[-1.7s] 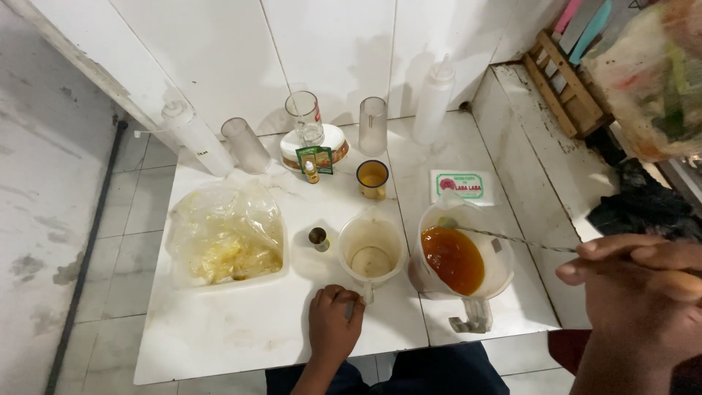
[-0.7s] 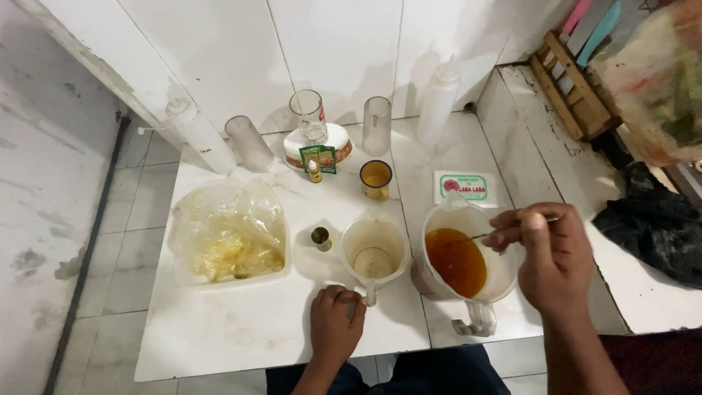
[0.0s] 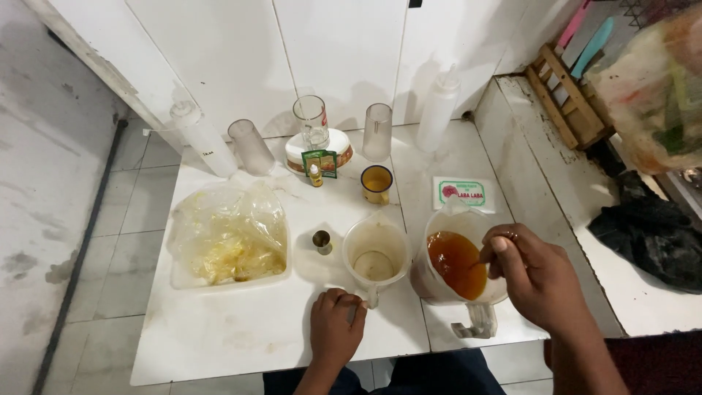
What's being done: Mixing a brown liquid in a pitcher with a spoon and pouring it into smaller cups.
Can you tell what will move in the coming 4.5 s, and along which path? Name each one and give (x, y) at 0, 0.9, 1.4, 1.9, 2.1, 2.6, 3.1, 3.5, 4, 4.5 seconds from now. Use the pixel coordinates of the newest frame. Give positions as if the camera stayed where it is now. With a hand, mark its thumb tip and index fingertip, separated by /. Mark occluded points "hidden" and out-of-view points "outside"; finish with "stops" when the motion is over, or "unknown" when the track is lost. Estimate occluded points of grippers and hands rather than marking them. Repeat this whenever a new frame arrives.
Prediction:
long twisted metal bar spoon: (478, 263) (476, 266) (473, 253) (480, 276) (467, 268) (484, 269) (466, 262) (468, 267) (493, 273) (475, 259)
right hand: (499, 241)/(487, 251) (491, 252)/(474, 264) (491, 252)/(483, 251) (496, 249)/(488, 255) (491, 255)/(472, 264) (503, 250)/(500, 232) (494, 252)/(477, 251) (494, 260)/(475, 261) (520, 247)/(504, 267) (509, 250)/(490, 248)

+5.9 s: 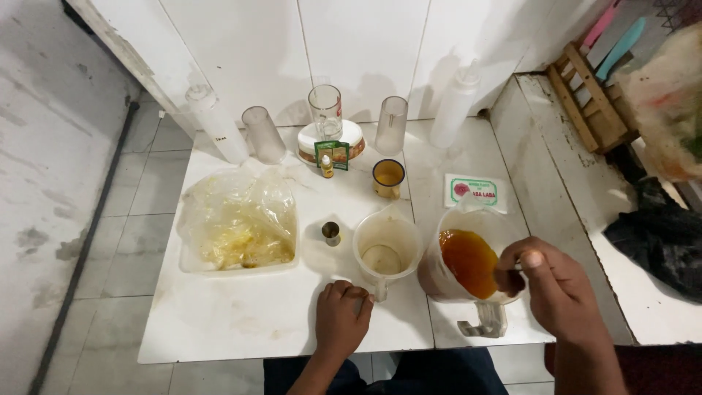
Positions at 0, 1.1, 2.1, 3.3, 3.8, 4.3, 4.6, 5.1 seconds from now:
long twisted metal bar spoon: (502, 271) (494, 257) (489, 273) (493, 278) (489, 249) (497, 267) (492, 244) (493, 265)
right hand: (529, 254)/(505, 274) (532, 231)/(502, 251) (516, 256)/(490, 268) (525, 261)/(500, 269) (535, 245)/(509, 245) (545, 256)/(516, 262) (538, 244)/(510, 246) (537, 251)/(509, 258)

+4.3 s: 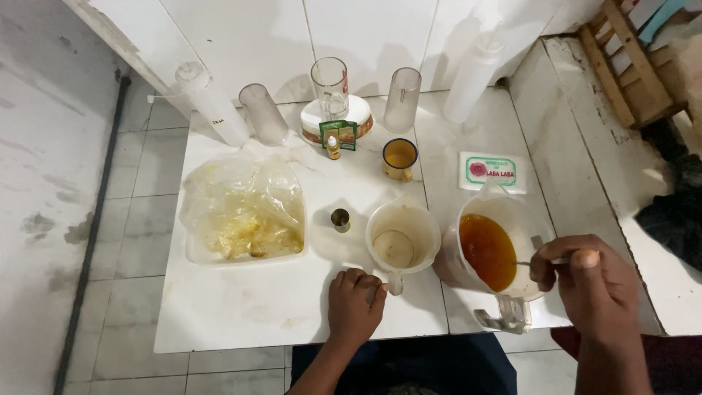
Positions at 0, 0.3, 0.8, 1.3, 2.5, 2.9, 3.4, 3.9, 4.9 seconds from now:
long twisted metal bar spoon: (525, 263) (520, 238) (521, 262) (538, 287) (568, 251) (550, 269) (554, 275) (575, 268) (547, 252)
right hand: (582, 254)/(546, 257) (574, 242)/(540, 240) (573, 248)/(538, 252) (590, 281)/(565, 281) (642, 387)/(648, 323) (605, 339)/(611, 313) (607, 341)/(592, 312) outside/(689, 341) (603, 259)/(578, 255)

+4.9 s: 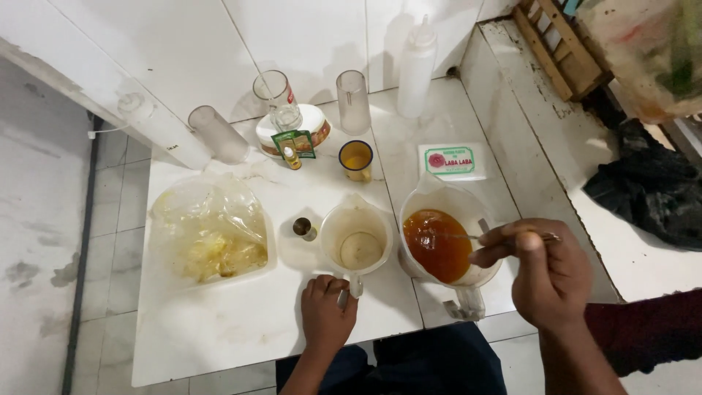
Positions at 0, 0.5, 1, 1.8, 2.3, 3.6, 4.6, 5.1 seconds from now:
long twisted metal bar spoon: (474, 237) (448, 250) (450, 250) (464, 235) (496, 248) (495, 282) (498, 257) (475, 253)
green sachet: (294, 144) (294, 144) (294, 144) (294, 144) (295, 144) (354, 328) (450, 226) (450, 229)
left hand: (352, 292)/(347, 289) (353, 292)/(349, 290) (352, 291)/(349, 292) (273, 228)/(277, 218) (275, 143)/(272, 131) (374, 335)/(365, 311) (429, 237)/(440, 227) (440, 231)/(446, 231)
right hand: (527, 236)/(508, 236) (481, 224)/(468, 241) (470, 238)/(462, 235) (506, 225)/(479, 232) (523, 237)/(510, 232) (382, 331)/(390, 326) (510, 244)/(508, 220) (481, 242)/(476, 249)

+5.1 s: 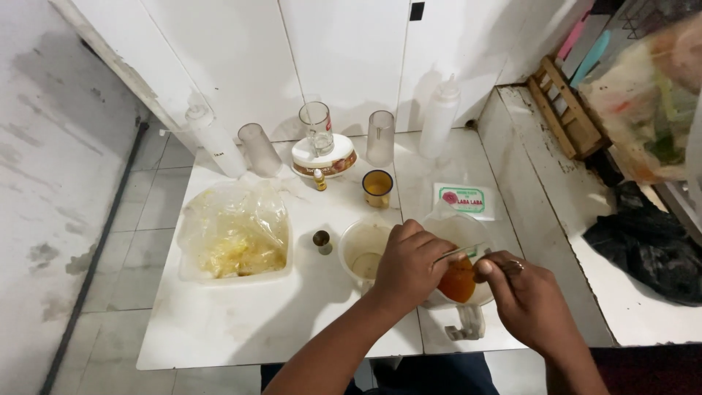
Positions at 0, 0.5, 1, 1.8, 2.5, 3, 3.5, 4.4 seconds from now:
long twisted metal bar spoon: (479, 270) (476, 288) (479, 270) (470, 274) (485, 274) (476, 271) (472, 288) (461, 273)
green sachet: (458, 252) (468, 260) (467, 259) (458, 249) (463, 238) (462, 252) (461, 241) (454, 244)
left hand: (449, 252)/(455, 252) (443, 267)/(456, 257) (442, 267)/(448, 261) (436, 253)/(439, 254) (455, 250)/(442, 247) (432, 263)/(442, 254) (436, 251)/(444, 240) (440, 259)/(433, 256)
right hand: (485, 264)/(480, 273) (491, 277)/(489, 285) (491, 269)/(492, 266) (471, 270)/(471, 272) (490, 264)/(491, 262) (473, 269)/(466, 268) (494, 267)/(485, 290) (492, 263)/(477, 278)

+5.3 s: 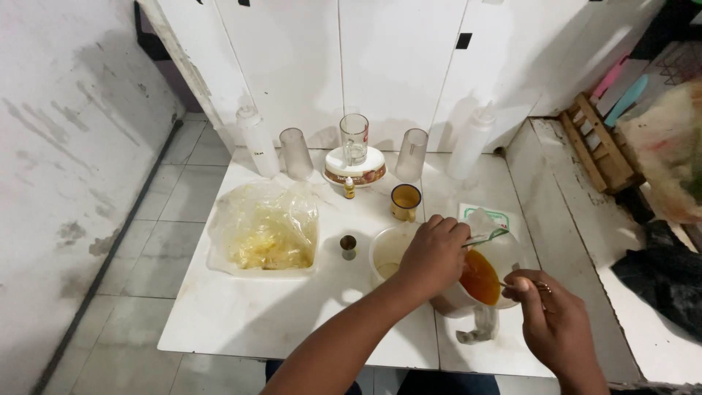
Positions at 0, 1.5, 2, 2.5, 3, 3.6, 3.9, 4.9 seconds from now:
long twisted metal bar spoon: (506, 285) (512, 282) (499, 265) (493, 274) (507, 283) (503, 266) (511, 278) (514, 290)
green sachet: (484, 238) (482, 250) (491, 249) (488, 255) (483, 248) (493, 246) (486, 237) (334, 159)
left hand: (456, 251)/(462, 243) (451, 260)/(460, 258) (457, 260)/(458, 262) (455, 263)/(460, 265) (453, 260)/(465, 250) (468, 258)/(464, 256) (469, 256)/(471, 245) (318, 167)/(323, 163)
right hand: (522, 279)/(508, 285) (531, 256)/(524, 271) (521, 252)/(518, 258) (513, 258)/(501, 278) (526, 259)/(517, 284) (524, 257)/(519, 268) (527, 260)/(525, 274) (548, 271)/(529, 292)

